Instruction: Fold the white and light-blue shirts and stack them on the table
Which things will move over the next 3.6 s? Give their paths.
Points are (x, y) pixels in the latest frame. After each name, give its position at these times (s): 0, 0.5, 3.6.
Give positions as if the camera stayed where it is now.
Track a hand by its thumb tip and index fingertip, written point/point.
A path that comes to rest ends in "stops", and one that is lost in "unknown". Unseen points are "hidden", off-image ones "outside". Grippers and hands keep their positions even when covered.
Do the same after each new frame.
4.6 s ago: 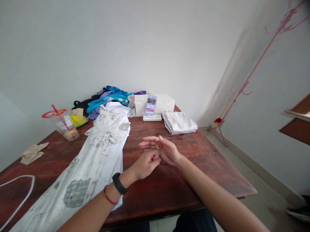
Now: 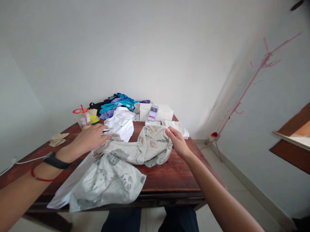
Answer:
white cartoon-print pajama shirt: (121, 161) (123, 162) (143, 176)
left hand: (115, 136)/(114, 129) (140, 145)/(140, 143) unknown
right hand: (166, 129)/(167, 137) (172, 128)/(165, 127) (173, 143)/(174, 145)

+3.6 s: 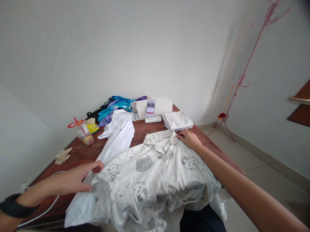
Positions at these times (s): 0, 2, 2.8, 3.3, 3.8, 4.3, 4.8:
white cartoon-print pajama shirt: (153, 175) (155, 181) (159, 177) (161, 173) (161, 171) (158, 170) (157, 174)
right hand: (177, 136)/(179, 137) (179, 136)/(179, 136) (178, 134)/(179, 137) (174, 137)/(175, 137) (173, 136)/(178, 137) (171, 136)/(175, 136) (196, 152)/(198, 146)

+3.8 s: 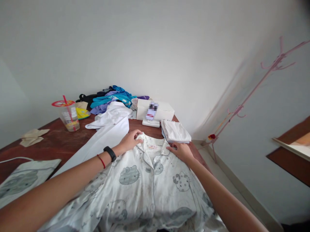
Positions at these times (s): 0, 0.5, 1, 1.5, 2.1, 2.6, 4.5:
white cartoon-print pajama shirt: (148, 184) (144, 180) (143, 186) (142, 189) (142, 190) (140, 189) (143, 185)
left hand: (142, 140)/(142, 134) (136, 140)/(139, 133) (164, 171)/(166, 159) (163, 169)/(166, 159) (163, 170)/(166, 159) (168, 171)/(170, 157) unknown
right hand: (168, 147)/(173, 149) (167, 146)/(170, 147) (190, 171)/(192, 164) unknown

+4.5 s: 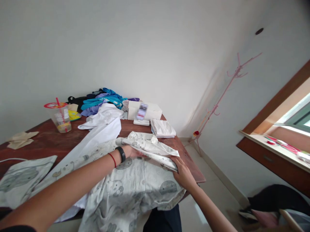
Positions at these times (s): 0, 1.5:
right hand: (177, 172)/(169, 158) (154, 204)/(150, 198)

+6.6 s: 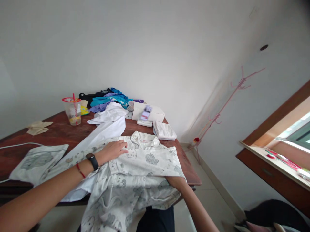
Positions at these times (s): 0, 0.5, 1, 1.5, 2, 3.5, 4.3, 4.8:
left hand: (127, 151)/(126, 149) (129, 181)/(137, 160) (112, 175)/(125, 164) (147, 167)/(152, 157) (144, 171)/(149, 157) (139, 149)/(138, 151) (142, 160)/(142, 157) (142, 164)/(143, 152)
right hand: (163, 171)/(162, 163) (159, 175)/(155, 174) (160, 161)/(163, 152) (161, 155)/(164, 149) (160, 155)/(164, 148) (161, 155)/(164, 148) (161, 155)/(164, 148) (148, 158)/(149, 151)

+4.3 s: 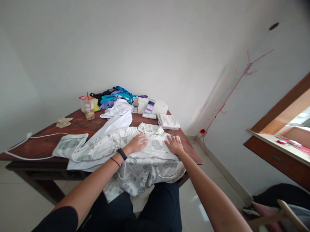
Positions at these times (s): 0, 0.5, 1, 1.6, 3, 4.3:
left hand: (149, 144)/(148, 142) (149, 147)/(150, 139) (150, 148)/(149, 138) (150, 145)/(149, 138) (149, 145)/(149, 138) (94, 158)/(97, 149)
right hand: (166, 142)/(169, 136) (154, 143)/(154, 138) (171, 142)/(172, 137) unknown

